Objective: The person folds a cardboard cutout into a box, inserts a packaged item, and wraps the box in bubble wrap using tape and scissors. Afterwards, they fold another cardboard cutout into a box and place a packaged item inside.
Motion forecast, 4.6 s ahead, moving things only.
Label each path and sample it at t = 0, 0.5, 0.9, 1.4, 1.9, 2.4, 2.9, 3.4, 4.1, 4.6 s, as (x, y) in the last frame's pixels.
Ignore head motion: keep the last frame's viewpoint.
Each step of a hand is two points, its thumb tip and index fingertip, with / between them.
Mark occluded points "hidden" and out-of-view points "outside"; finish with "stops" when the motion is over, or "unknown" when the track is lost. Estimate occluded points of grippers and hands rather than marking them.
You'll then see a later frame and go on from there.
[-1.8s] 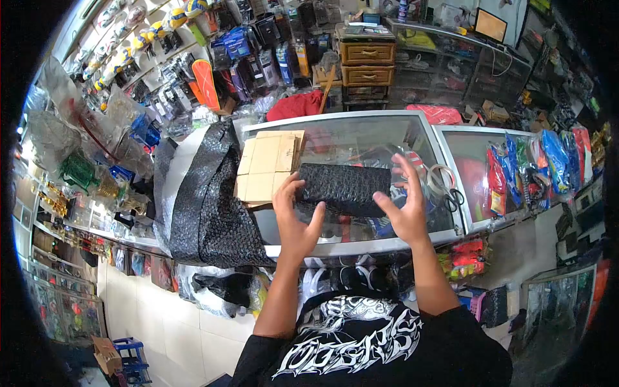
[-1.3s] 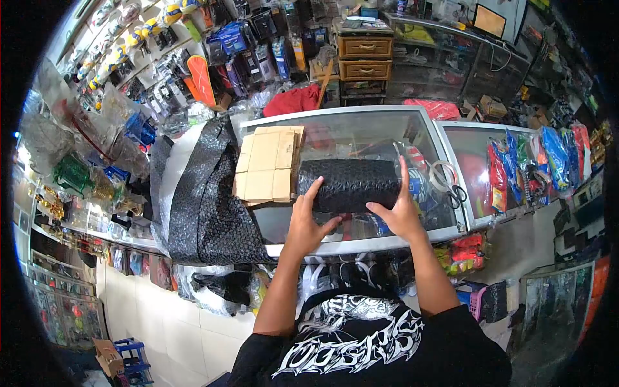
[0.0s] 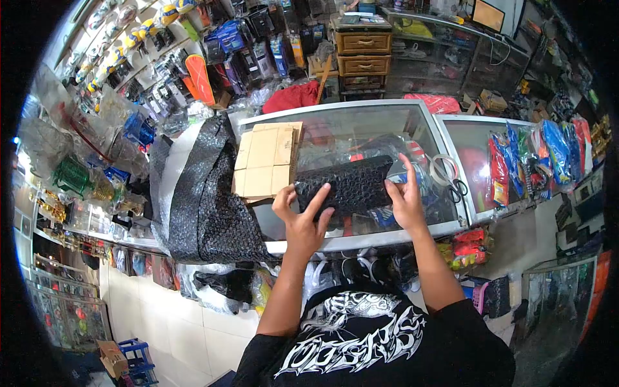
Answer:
black bubble-wrapped box: (344, 186) (343, 176) (344, 177) (345, 176) (344, 174) (341, 176) (371, 212) (456, 295) (492, 365) (518, 340)
left hand: (327, 209)/(324, 188) (325, 205)/(328, 186) (323, 207)/(329, 190) (340, 200)/(336, 187) (342, 201)/(328, 178) (341, 201)/(324, 175) (354, 233)/(349, 203) (430, 306)/(440, 284) (478, 365)/(496, 349) (512, 336)/(522, 326)
right hand: (385, 182)/(400, 154) (378, 220)/(395, 185) (353, 240)/(343, 203) (355, 233)/(346, 203) (367, 190)/(400, 160) (359, 203)/(380, 166) (385, 236)/(410, 215) (457, 318)/(481, 303) (485, 379)/(495, 374) (512, 353)/(517, 353)

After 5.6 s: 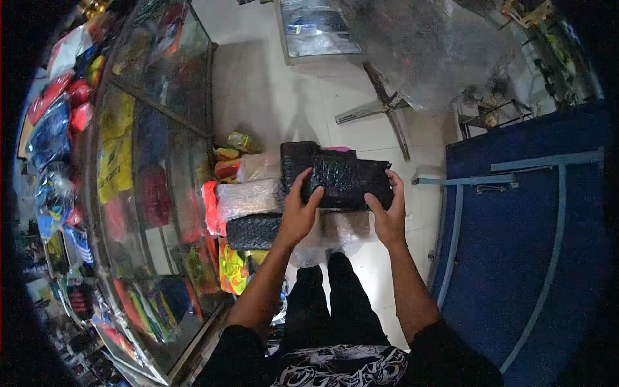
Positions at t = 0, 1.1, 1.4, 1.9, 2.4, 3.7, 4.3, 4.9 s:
black bubble-wrapped box: (348, 182) (340, 160) stops
left hand: (321, 188)/(310, 170) (324, 170)/(313, 145) (322, 171)/(317, 148) (323, 180)/(320, 154) (326, 184)/(320, 165) (314, 244)/(304, 221) (226, 383)/(212, 373) outside
right hand: (364, 195)/(385, 171) (353, 169)/(357, 148) (352, 173)/(355, 151) (351, 178)/(359, 153) (349, 172)/(359, 153) (342, 236)/(364, 203) (217, 371)/(193, 347) outside

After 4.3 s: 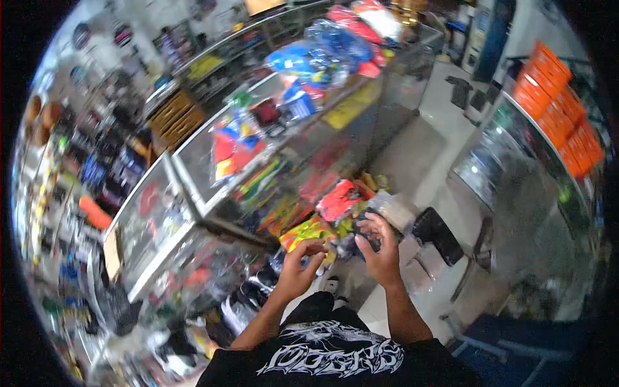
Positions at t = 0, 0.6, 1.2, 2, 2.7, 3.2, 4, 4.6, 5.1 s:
small folding cardboard box: (112, 253) (112, 253) (112, 253) (112, 253) (117, 244) (132, 220) (130, 214) stops
left hand: (322, 255)/(322, 242) (231, 303)/(226, 293) (148, 290)/(146, 283) (117, 277)/(106, 276) (113, 270)/(105, 262) (106, 222)/(115, 220) (109, 220)/(114, 206) (120, 224)/(119, 215) (119, 215)/(116, 211)
right hand: (356, 238)/(366, 215) (239, 283)/(231, 263) (158, 281)/(153, 269) (120, 276)/(116, 258) (124, 255)/(122, 250) (129, 217)/(124, 206) (120, 209)/(120, 191) (119, 210)/(119, 204) (120, 218)/(118, 209)

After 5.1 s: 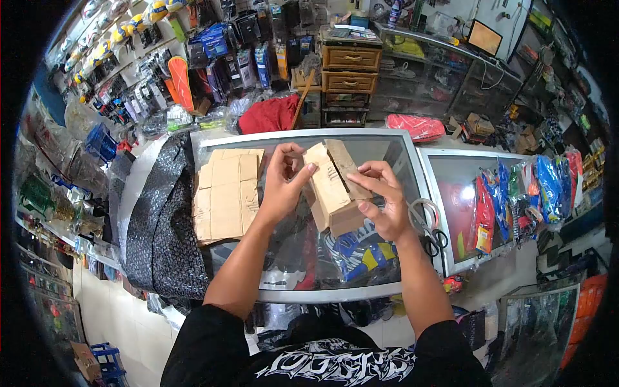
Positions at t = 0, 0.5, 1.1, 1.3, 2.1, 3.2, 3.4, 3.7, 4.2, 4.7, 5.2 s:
small folding cardboard box: (336, 184) (341, 182) (352, 186) (354, 189) (343, 194) (337, 198) stops
black-handled scissors: (431, 235) (431, 235) (431, 235) (431, 235) (431, 235) (430, 237) (430, 234) (428, 232) (431, 236) (427, 227) (432, 248)
left hand: (313, 167)/(303, 152) (328, 187)/(325, 161) (339, 194)/(343, 172) (335, 193)/(343, 176) (315, 188)/(328, 183) (402, 257)/(407, 241) (408, 237)/(407, 226) (411, 235)/(409, 229) (407, 231)/(405, 225) (404, 233)/(402, 216) (396, 228)/(400, 213)
right hand: (357, 205)/(350, 177) (341, 209)/(340, 187) (340, 210)/(347, 189) (339, 212)/(351, 191) (324, 222)/(328, 216) (433, 244)/(439, 235) (431, 245)/(440, 230) (427, 244)/(436, 226) (419, 247)/(431, 234) (416, 240)/(429, 228) (418, 253)/(421, 241)

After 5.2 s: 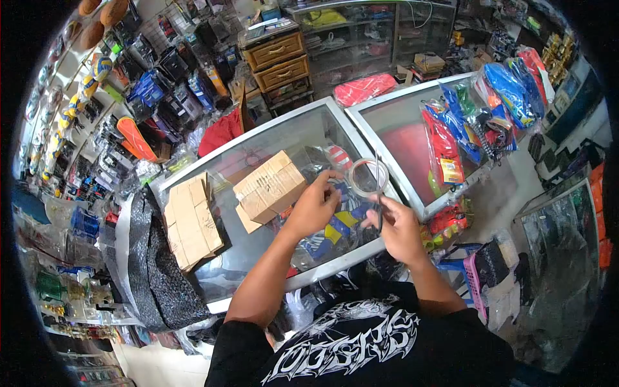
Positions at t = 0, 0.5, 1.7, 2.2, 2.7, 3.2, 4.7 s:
small folding cardboard box: (269, 188) (269, 188) (269, 188) (269, 188) (268, 169) (272, 170) (266, 165)
black-handled scissors: (379, 201) (369, 234) (370, 185) (363, 183) (354, 182) hidden hidden
left hand: (339, 194)/(338, 179) (338, 193)/(340, 177) (338, 186)/(332, 159) (248, 214)/(280, 158) (251, 164)/(256, 142) (264, 167)/(263, 149) (270, 176)/(259, 163)
right hand: (367, 211)/(368, 198) (375, 230)/(364, 244) (375, 190)/(378, 176) (305, 188)/(294, 133) (266, 192)/(267, 151) (277, 195)/(288, 142) (282, 174)/(276, 150)

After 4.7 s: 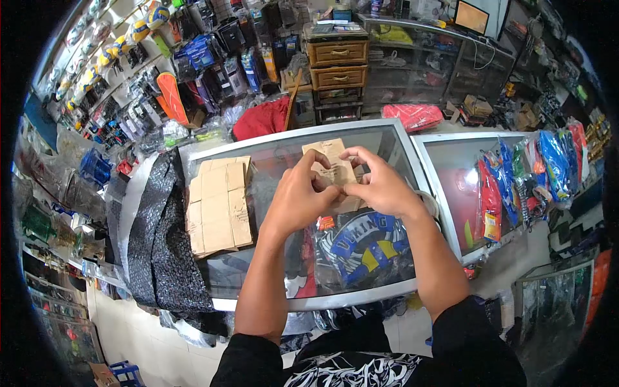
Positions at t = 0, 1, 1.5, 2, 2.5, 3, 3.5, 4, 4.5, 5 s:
small folding cardboard box: (333, 174) (338, 174) (338, 159) (353, 158) (355, 173) (353, 178) (350, 180) (346, 184) (344, 195) (345, 196)
left hand: (336, 188)/(326, 170) (341, 188)/(322, 162) (340, 188)/(314, 130) (344, 208)/(344, 134) (334, 177)/(317, 139) (322, 164)/(314, 142) (331, 178)/(326, 163) (299, 173)/(315, 162) (325, 235)/(306, 164) (323, 229)/(314, 165)
right hand: (346, 188)/(344, 160) (342, 180)/(359, 144) (345, 169)/(363, 130) (381, 129)/(363, 143) (394, 128)/(368, 145) (387, 138)/(362, 152) (373, 173)/(363, 141) (389, 187)/(368, 175) (374, 223)/(361, 162) (373, 221)/(364, 164)

